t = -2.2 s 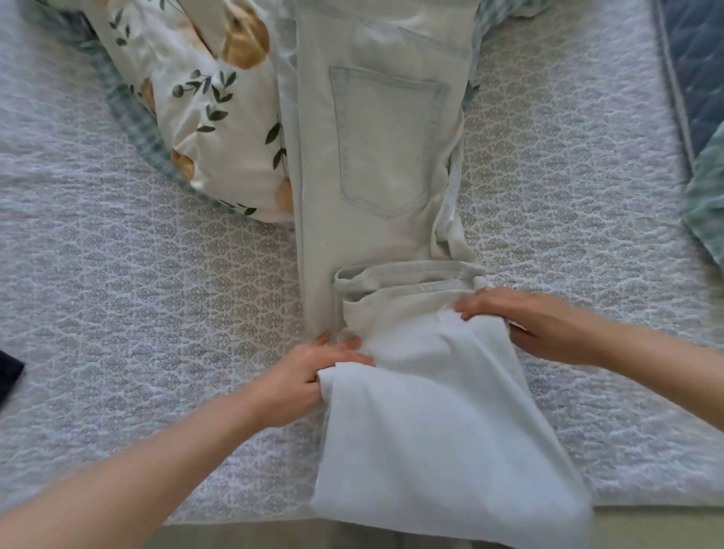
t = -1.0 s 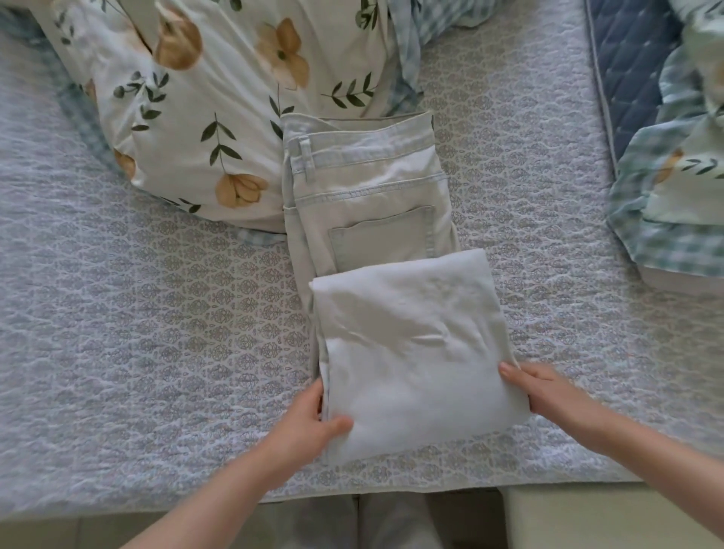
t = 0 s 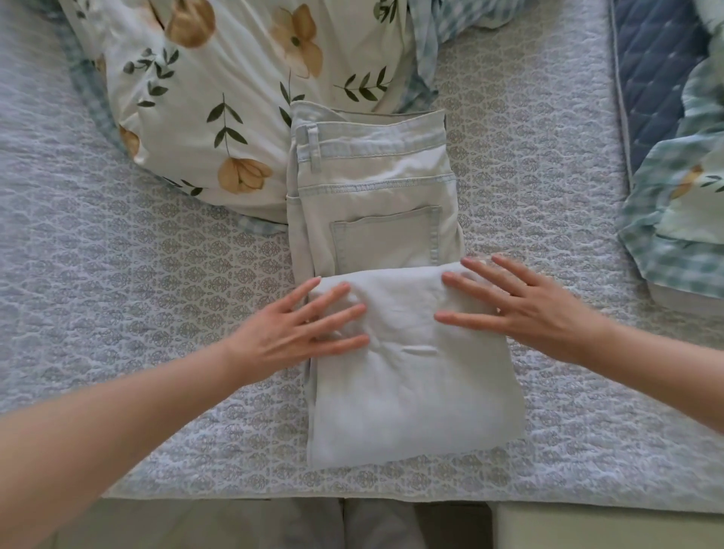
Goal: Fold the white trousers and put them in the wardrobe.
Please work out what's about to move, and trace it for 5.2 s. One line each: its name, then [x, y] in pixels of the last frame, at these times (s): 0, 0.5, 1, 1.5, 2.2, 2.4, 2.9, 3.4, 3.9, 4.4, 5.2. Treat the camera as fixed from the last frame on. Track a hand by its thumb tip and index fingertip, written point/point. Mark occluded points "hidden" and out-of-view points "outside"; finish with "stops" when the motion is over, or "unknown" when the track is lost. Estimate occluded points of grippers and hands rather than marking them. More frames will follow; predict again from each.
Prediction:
white trousers: [396, 297] [395, 292] [400, 320] [390, 299] [383, 298] [386, 298] [392, 301] [389, 295] [386, 304] [110, 421] hidden
left hand: [278, 339]/[359, 325] [319, 320]/[360, 300] [333, 349]/[370, 323] [335, 338]/[337, 343] [311, 343]/[324, 354] [302, 288]/[302, 300] [282, 234]/[282, 249] [329, 306]/[295, 313] [308, 310]/[292, 310] outside unknown
right hand: [522, 306]/[444, 301] [482, 291]/[434, 279] [477, 324]/[443, 308] [492, 303]/[472, 323] [459, 293]/[473, 302] [482, 230]/[478, 249] [481, 200]/[473, 228] [462, 283]/[474, 282] [476, 271]/[465, 299] [300, 343]/[318, 427] unknown

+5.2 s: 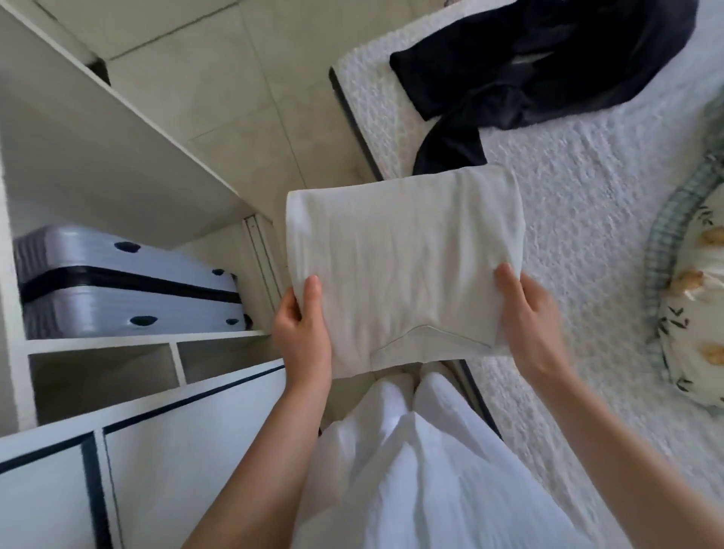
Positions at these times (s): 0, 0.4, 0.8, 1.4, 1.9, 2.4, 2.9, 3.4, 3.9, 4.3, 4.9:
white trousers: [407, 272] [301, 169] [155, 124] outside outside outside outside outside outside outside outside
left hand: [310, 275]/[325, 291] [231, 231]/[253, 244] [135, 202]/[142, 208] outside outside outside outside outside outside outside outside
right hand: [506, 265]/[493, 297] [398, 142]/[418, 180] [256, 75]/[296, 109] [2, 3]/[117, 76] outside outside outside outside outside outside outside

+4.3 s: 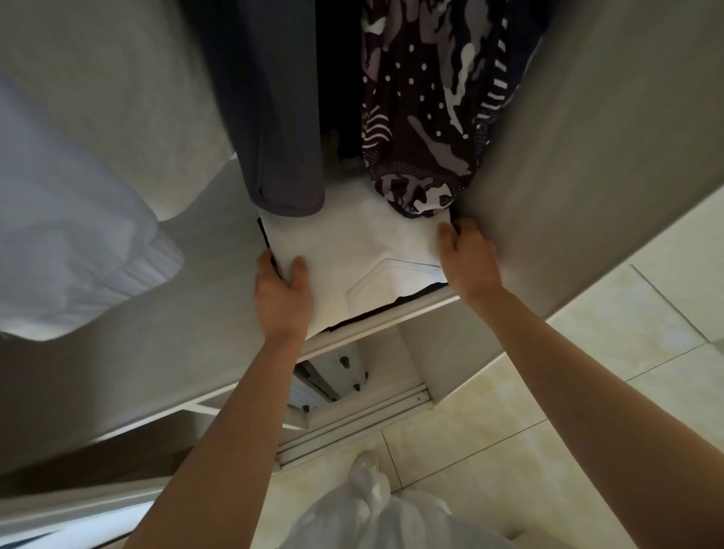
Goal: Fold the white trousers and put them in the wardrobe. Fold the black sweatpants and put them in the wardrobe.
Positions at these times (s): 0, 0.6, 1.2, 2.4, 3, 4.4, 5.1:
white trousers: [360, 249] [358, 271] [358, 271] hidden hidden hidden hidden
left hand: [299, 258]/[280, 248] [294, 348]/[294, 331] [416, 391]/[423, 377] outside outside outside outside
right hand: [445, 224]/[450, 231] [414, 306]/[424, 277] [477, 436]/[491, 415] outside outside outside outside

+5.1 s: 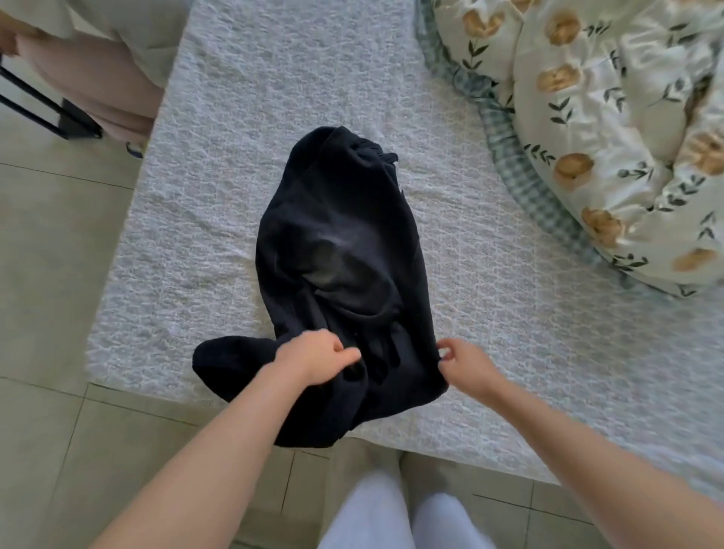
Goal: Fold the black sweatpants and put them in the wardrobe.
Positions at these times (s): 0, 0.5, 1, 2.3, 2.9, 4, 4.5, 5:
black sweatpants with white drawstring: [339, 294] [356, 324] [361, 335] [387, 299] [466, 301] outside outside hidden
left hand: [359, 352]/[343, 356] [289, 223]/[273, 217] [314, 186]/[301, 189] [651, 359]/[677, 292] outside unknown
right hand: [449, 366]/[432, 348] [394, 212]/[413, 201] [384, 205]/[386, 182] [698, 459]/[682, 379] outside unknown

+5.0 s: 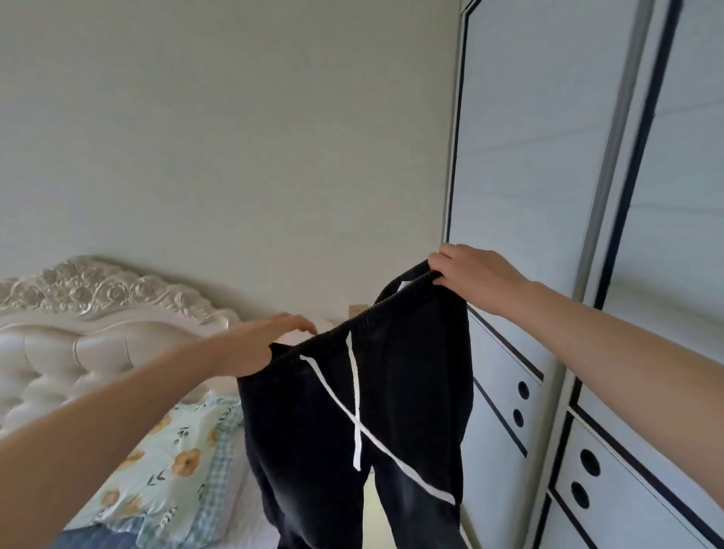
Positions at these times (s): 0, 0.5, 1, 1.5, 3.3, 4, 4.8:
black sweatpants with white drawstring: [364, 453] [435, 437] [445, 407] [399, 410] outside outside outside
left hand: [254, 350]/[320, 335] [302, 424]/[337, 430] [371, 338]/[346, 343] [311, 285]/[283, 276] outside/[187, 546] outside outside
right hand: [435, 276]/[438, 269] [491, 230]/[481, 232] [565, 190]/[554, 192] [523, 232]/[521, 225] [326, 365]/[331, 362] [120, 544]/[128, 533] outside

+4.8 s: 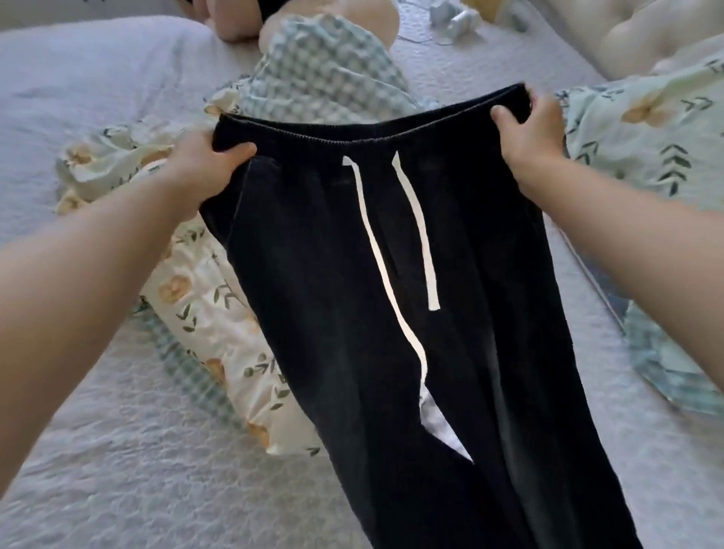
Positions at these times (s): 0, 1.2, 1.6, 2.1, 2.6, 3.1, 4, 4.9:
black sweatpants with white drawstring: [413, 351] [448, 393] [450, 418] [474, 474] [477, 482] [478, 528] [465, 531] [445, 452]
left hand: [256, 140]/[252, 142] [411, 533]/[368, 511] outside/[421, 548] outside outside outside outside outside
right hand: [498, 102]/[515, 94] [457, 479]/[451, 465] outside outside outside outside outside outside

